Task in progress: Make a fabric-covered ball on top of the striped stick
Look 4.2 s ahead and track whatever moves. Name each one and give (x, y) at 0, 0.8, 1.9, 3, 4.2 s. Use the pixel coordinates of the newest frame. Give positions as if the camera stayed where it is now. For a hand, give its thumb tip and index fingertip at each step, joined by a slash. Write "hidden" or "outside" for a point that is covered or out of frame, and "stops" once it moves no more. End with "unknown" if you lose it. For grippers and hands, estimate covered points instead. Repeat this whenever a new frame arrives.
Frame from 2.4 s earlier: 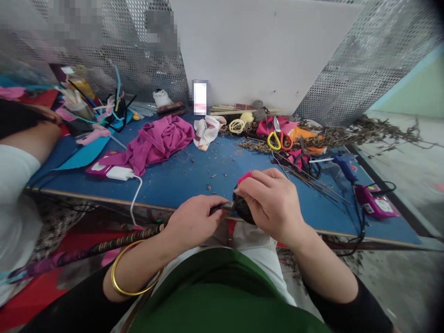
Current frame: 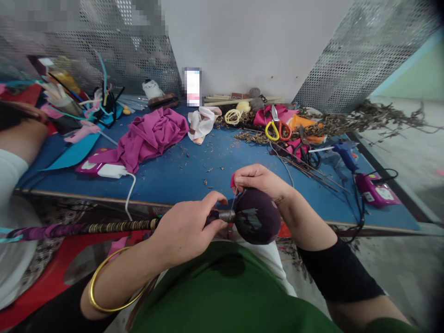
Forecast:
striped stick with dark fabric-covered ball: (146, 225) (145, 227) hidden (242, 198) (147, 231)
thin grey string: (290, 178) (289, 180) (286, 195) (287, 205) (289, 189)
left hand: (221, 221)/(223, 207) (223, 224)/(225, 220) (223, 200)/(219, 207) (227, 209)/(228, 202) (223, 226)/(222, 220)
right hand: (235, 182)/(244, 192) (244, 187)/(246, 198) unknown

